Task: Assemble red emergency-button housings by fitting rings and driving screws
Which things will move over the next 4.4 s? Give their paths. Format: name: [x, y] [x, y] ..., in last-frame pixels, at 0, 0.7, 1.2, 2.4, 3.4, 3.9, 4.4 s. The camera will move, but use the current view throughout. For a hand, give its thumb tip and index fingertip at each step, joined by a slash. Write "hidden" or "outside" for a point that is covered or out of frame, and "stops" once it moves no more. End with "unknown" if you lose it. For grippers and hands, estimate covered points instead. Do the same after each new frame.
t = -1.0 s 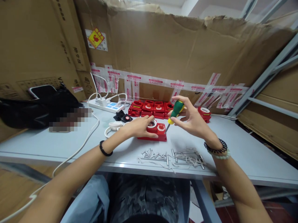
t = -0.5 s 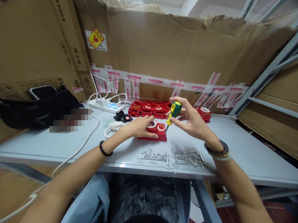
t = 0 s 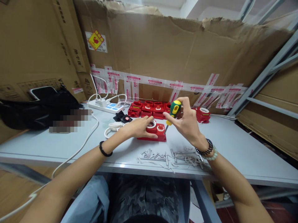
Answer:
green and yellow screwdriver: [173, 112] [177, 111] [179, 108] [181, 124] [196, 138] [203, 146] [212, 128]
small metal hammer on white string: hidden hidden hidden hidden hidden [192, 159] [184, 148]
left hand: [158, 137]/[154, 123] [153, 138]/[158, 118] [154, 140]/[158, 120] stops
right hand: [165, 113]/[173, 103] [171, 109]/[177, 101] [173, 107]/[181, 100] [176, 124]/[175, 117] unknown

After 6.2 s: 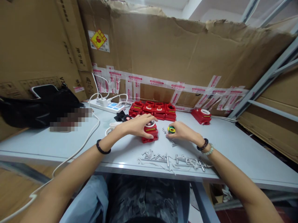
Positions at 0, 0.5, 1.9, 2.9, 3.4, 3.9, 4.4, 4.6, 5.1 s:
green and yellow screwdriver: [171, 130] [172, 131] [179, 124] [177, 126] [177, 125] [193, 110] [192, 111] [192, 112] [188, 113]
red button housing with white ring: [150, 132] [150, 132] [153, 126] [155, 121] [155, 120] [152, 119] stops
left hand: [153, 137]/[157, 123] [153, 137]/[157, 123] [152, 136]/[153, 118] [158, 133]/[154, 114] [157, 131]/[153, 112] [158, 128]/[151, 112] stops
right hand: [168, 135]/[172, 135] [170, 136]/[175, 135] [167, 130]/[167, 128] [164, 133]/[165, 131] [164, 130]/[168, 129] [199, 103]/[202, 99] [198, 104]/[204, 102] [198, 105]/[203, 102] [194, 110]/[192, 103]

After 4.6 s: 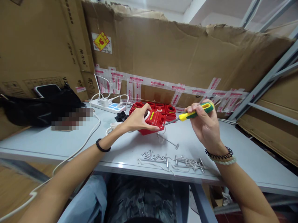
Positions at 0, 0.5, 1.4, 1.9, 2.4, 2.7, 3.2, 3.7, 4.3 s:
green and yellow screwdriver: [192, 113] [187, 115] [183, 116] [182, 117] [183, 118] [182, 119] [186, 116] [214, 116] [200, 115]
red button housing with white ring: [152, 121] [151, 120] [148, 115] [148, 115] [148, 116] [148, 116] [148, 116] [163, 128] [174, 138]
left hand: [158, 128]/[151, 113] [156, 129]/[149, 113] [155, 124]/[146, 108] [155, 124]/[147, 108] [156, 126]/[147, 110] [155, 127]/[147, 110] [156, 124]/[147, 109] [168, 139]/[164, 120] [176, 151]/[180, 130]
right hand: [197, 107]/[203, 104] [194, 112]/[192, 105] [187, 115]/[189, 112] [185, 116]/[187, 113] [183, 116]/[185, 115] [182, 113]/[186, 121] [189, 108]/[190, 116] [219, 100]/[218, 110] [185, 118]/[188, 113]

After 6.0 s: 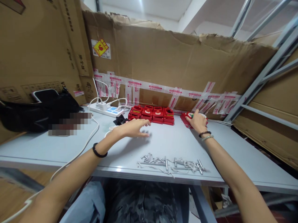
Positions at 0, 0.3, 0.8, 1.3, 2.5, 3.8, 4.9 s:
green and yellow screwdriver: [190, 116] [191, 115] [171, 117] [181, 126] [171, 124] [173, 147] [176, 149]
red housing cover with button: [169, 113] [169, 113] [167, 113] [174, 121] [159, 131] [158, 130] [173, 117]
red housing base: [169, 121] [169, 121] [167, 121] [175, 130] [160, 144] [156, 138] [152, 140]
left hand: [149, 136]/[150, 127] [149, 136]/[150, 127] [148, 135]/[149, 127] [148, 136]/[149, 127] [167, 145]/[161, 119] [154, 137]/[153, 129] [155, 127]/[156, 115]
right hand: [186, 116]/[196, 113] [189, 114]/[197, 112] [167, 120]/[170, 115] [184, 131]/[182, 130] [165, 132]/[162, 121] [168, 152]/[172, 145] [168, 123]/[168, 116]

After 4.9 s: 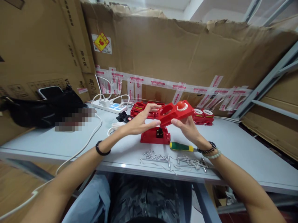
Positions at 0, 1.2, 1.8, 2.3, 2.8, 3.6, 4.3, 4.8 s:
red housing cover with button: [175, 113] [171, 118] [171, 119] [170, 121] [173, 125] [171, 121] [171, 121] [173, 120]
white plastic ring: hidden [158, 118] [158, 121] [158, 122] [163, 125] [161, 122] stops
left hand: [157, 124]/[158, 111] [159, 129]/[161, 113] [157, 131]/[163, 114] [156, 128]/[165, 120] [158, 126]/[171, 125] [162, 132]/[168, 116] [161, 134]/[168, 115] [160, 133]/[167, 112]
right hand: [171, 119]/[170, 112] [164, 131]/[165, 116] [164, 131]/[165, 116] [168, 127]/[164, 115] [174, 112]/[160, 121] [175, 113]/[161, 113] [174, 116]/[161, 116] [171, 125]/[165, 114]

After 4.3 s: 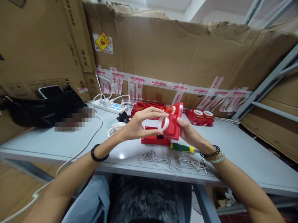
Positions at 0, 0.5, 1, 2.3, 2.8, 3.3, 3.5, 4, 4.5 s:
left hand: [163, 135]/[170, 116] [162, 134]/[169, 113] [162, 132]/[166, 112] [161, 132]/[171, 129] [165, 133]/[170, 115] [163, 135]/[171, 117] [163, 135]/[171, 118] [161, 134]/[172, 121] [161, 132]/[172, 124]
right hand: [176, 117]/[162, 117] [173, 126]/[166, 114] [169, 136]/[170, 109] [176, 118]/[163, 120] [176, 120]/[164, 116] [178, 121]/[166, 115] [177, 121]/[166, 114] [178, 118]/[164, 119] [177, 119]/[164, 118]

